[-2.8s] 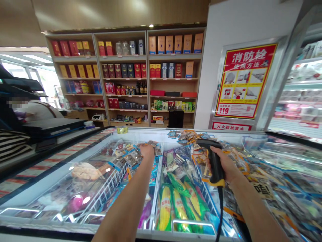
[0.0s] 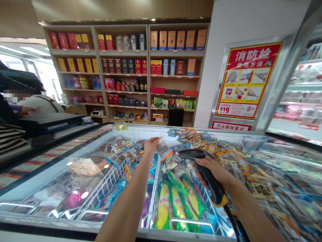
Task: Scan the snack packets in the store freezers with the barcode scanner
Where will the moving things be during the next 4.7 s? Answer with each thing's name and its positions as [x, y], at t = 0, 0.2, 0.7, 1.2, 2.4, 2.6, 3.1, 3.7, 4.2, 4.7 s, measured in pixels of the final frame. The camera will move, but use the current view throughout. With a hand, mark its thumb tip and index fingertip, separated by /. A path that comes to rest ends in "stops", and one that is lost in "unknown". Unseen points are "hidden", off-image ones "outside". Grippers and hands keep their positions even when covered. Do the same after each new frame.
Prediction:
black and yellow barcode scanner: [207, 175] [208, 172] [216, 165] [225, 162] [226, 143] [225, 135] [216, 152] [205, 166] [194, 175] [195, 174]
clear snack packet with orange trim: [162, 147] [162, 147] [143, 140] [144, 143] [144, 143] [144, 143] [144, 143] [144, 143] hidden hidden
clear snack packet with orange trim: hidden hidden hidden [202, 156] [203, 158] [198, 154] [181, 152] [164, 146] [153, 145] [153, 144]
left hand: [159, 140]/[160, 138] [159, 141]/[159, 139] [137, 136]/[137, 133] [170, 146]/[170, 141] [230, 187]/[225, 168] [214, 172]/[212, 157] [171, 157]/[176, 152] [162, 149]/[161, 143] [149, 144]/[150, 138] [148, 143]/[148, 137]
right hand: [196, 160]/[196, 166] [198, 157]/[199, 165] [209, 151]/[210, 159] [219, 148]/[219, 156] [223, 131]/[219, 138] [223, 123]/[216, 128] [211, 137]/[205, 143] [196, 151]/[194, 159] [184, 158]/[183, 168] [185, 158]/[185, 168]

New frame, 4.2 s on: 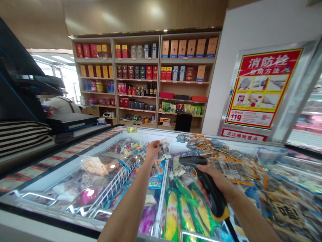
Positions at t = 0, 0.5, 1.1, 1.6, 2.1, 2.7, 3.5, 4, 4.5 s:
black and yellow barcode scanner: [209, 185] [210, 185] [211, 179] [214, 180] [224, 173] [239, 169] [222, 174] [219, 178] [225, 172]
small snack packet with orange ends: hidden hidden hidden hidden hidden hidden [176, 148] [172, 145] [166, 144]
left hand: [160, 149]/[160, 142] [159, 147]/[159, 141] [164, 145]/[160, 138] [170, 153]/[162, 137] [160, 154]/[158, 141] [169, 152]/[168, 142] [177, 155]/[175, 147] [171, 153]/[172, 143] [165, 151]/[166, 142]
right hand: [198, 166]/[196, 176] [199, 166]/[198, 176] [203, 162]/[200, 170] [205, 161]/[202, 171] [216, 157]/[215, 165] [233, 154]/[233, 162] [215, 157]/[212, 164] [210, 159]/[207, 168] [217, 155]/[215, 164]

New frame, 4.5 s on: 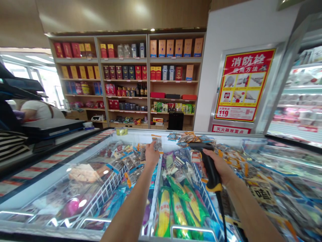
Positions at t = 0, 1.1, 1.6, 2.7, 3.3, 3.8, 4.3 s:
black and yellow barcode scanner: [209, 165] [223, 159] [211, 167] [222, 152] [226, 161] [233, 158] [233, 142]
clear snack packet with blue trim: hidden [185, 152] [173, 142] [152, 148] stops
dark snack packet with blue ends: [174, 137] [174, 137] [174, 137] [174, 137] [177, 136] [196, 138] [201, 141]
left hand: [155, 151]/[156, 142] [183, 149]/[187, 145] [167, 136]/[169, 137] [147, 139]/[149, 137] [180, 134]/[177, 132] [197, 141]/[195, 141] [216, 142]/[214, 138]
right hand: [202, 150]/[201, 159] [218, 146]/[217, 153] [204, 152]/[204, 160] [217, 142]/[217, 149] [220, 148]/[219, 156] [226, 147]/[226, 153] [229, 133]/[227, 137]

